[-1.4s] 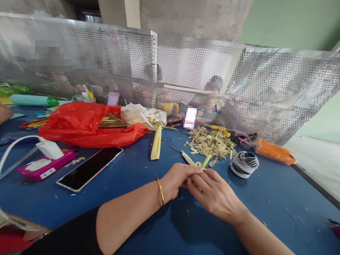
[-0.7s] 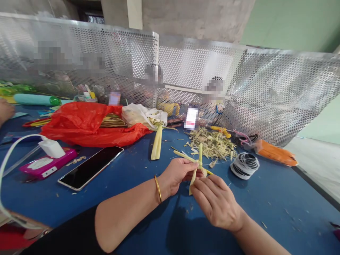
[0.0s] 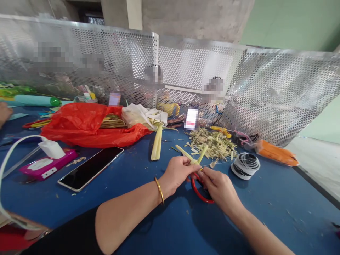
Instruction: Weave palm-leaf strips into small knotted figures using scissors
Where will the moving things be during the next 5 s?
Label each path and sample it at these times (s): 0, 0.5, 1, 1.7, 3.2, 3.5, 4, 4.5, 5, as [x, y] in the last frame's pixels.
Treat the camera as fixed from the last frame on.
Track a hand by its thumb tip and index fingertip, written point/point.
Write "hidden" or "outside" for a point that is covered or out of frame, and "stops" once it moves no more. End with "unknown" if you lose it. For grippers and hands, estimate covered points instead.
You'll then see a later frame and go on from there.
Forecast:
knotted palm-leaf strip figure: [196, 164] [199, 169] [203, 175] [206, 186] [195, 163] [196, 165] [202, 175] [206, 182] [205, 192]
left hand: [202, 166]/[199, 168] [203, 160]/[201, 172] [209, 177]/[203, 183] [215, 191]/[213, 201] [197, 155]/[199, 165] [202, 167]/[199, 173] [209, 167]/[203, 181] [214, 183]/[205, 190] [216, 194]/[214, 210]
right hand: [199, 172]/[205, 185] [206, 163]/[204, 171] [207, 163]/[212, 176] [203, 169]/[209, 180] [206, 171]/[204, 166] [197, 173]/[201, 186] [208, 162]/[206, 169] [208, 164]/[207, 172] [200, 173]/[204, 185]

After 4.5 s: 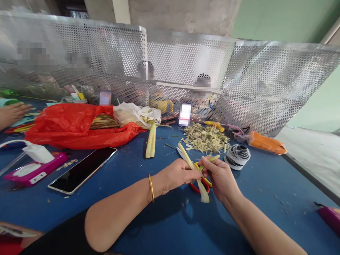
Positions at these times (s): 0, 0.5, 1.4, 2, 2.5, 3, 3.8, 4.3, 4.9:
knotted palm-leaf strip figure: [199, 174] [198, 185] [196, 168] [186, 156] [187, 160] [189, 151] [191, 169] [193, 180] [186, 172]
left hand: [206, 175]/[198, 182] [209, 185]/[207, 200] [201, 163]/[199, 178] [190, 154]/[193, 155] [193, 159]/[192, 158] [185, 156]/[192, 150] [199, 163]/[200, 172] [204, 176]/[199, 189] [194, 167]/[195, 176]
right hand: [200, 157]/[200, 165] [193, 166]/[197, 177] [200, 155]/[198, 165] [207, 156]/[206, 164] [185, 175]/[189, 190] [201, 159]/[199, 165] [201, 157]/[198, 168] [207, 153]/[213, 169] [197, 168]/[195, 171]

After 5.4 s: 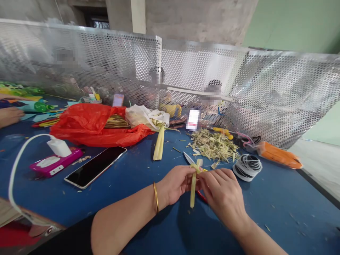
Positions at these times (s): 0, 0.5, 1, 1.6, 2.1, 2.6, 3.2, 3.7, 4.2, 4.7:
knotted palm-leaf strip figure: [196, 172] [193, 169] [201, 172] [194, 170] [205, 178] [199, 174] [199, 174] [199, 177] stops
left hand: [199, 172]/[204, 172] [201, 168]/[203, 167] [206, 174]/[206, 173] [198, 170]/[195, 168] [206, 177]/[207, 185] [203, 176]/[199, 173] [203, 175]/[197, 171] [201, 183]/[199, 178] stops
right hand: [202, 178]/[199, 182] [196, 184]/[189, 181] [203, 171]/[203, 177] [201, 180]/[193, 180] [205, 170]/[210, 179] [202, 168]/[205, 176] [206, 170]/[205, 173] [202, 174]/[206, 179] [204, 182]/[206, 187] [203, 178]/[204, 181]

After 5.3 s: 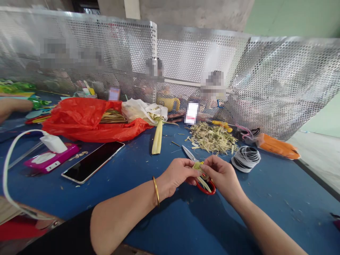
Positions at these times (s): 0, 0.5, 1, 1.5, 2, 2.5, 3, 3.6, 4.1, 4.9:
knotted palm-leaf strip figure: [198, 168] [197, 166] [198, 167] [197, 176] [206, 188] [203, 184] [196, 171] [199, 165] [196, 163] [193, 163]
left hand: [203, 173]/[201, 171] [204, 169]/[201, 168] [204, 171]/[203, 171] [201, 179]/[201, 183] [207, 192]/[204, 196] [216, 192]/[207, 196] [208, 172]/[199, 179] [205, 167]/[199, 175] [204, 168]/[202, 169] [200, 157]/[197, 164]
right hand: [201, 164]/[205, 169] [201, 164]/[204, 163] [199, 164]/[202, 162] [198, 169]/[204, 173] [203, 165]/[208, 172] [203, 161]/[208, 168] [201, 164]/[205, 171] [206, 166]/[202, 165] [197, 177]/[195, 181] [200, 166]/[202, 174]

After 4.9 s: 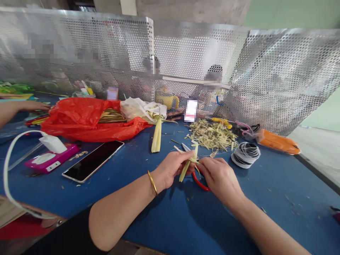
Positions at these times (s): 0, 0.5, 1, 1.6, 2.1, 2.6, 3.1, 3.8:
knotted palm-leaf strip figure: [192, 160] [193, 159] [199, 165] [202, 172] [203, 189] [204, 186] [201, 167] [194, 159]
left hand: [199, 153]/[196, 161] [203, 159]/[195, 165] [206, 161]/[200, 173] [210, 172]/[202, 181] [213, 184]/[212, 196] [213, 180]/[210, 194] [208, 166]/[204, 177] [204, 159]/[195, 170]
right hand: [200, 162]/[202, 171] [199, 169]/[201, 181] [204, 157]/[204, 165] [206, 155]/[205, 160] [197, 166]/[200, 173] [202, 159]/[203, 166] [202, 158]/[203, 166] [200, 165]/[208, 176]

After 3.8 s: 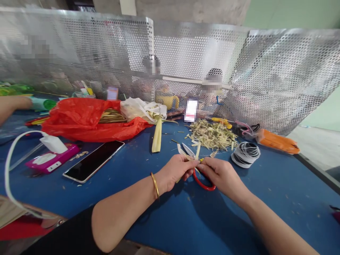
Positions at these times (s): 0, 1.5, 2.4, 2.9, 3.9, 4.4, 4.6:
knotted palm-leaf strip figure: [194, 159] [194, 161] [201, 171] [203, 180] [201, 158] [200, 164] [196, 167]
left hand: [204, 159]/[195, 169] [202, 164]/[201, 162] [207, 171]/[199, 178] [207, 182]/[198, 190] [185, 140]/[194, 156] [203, 164]/[204, 165] [200, 157]/[202, 168]
right hand: [200, 165]/[208, 176] [200, 167]/[195, 167] [206, 154]/[207, 162] [200, 163]/[203, 173] [207, 157]/[206, 162] [209, 160]/[202, 164] [207, 163]/[201, 167]

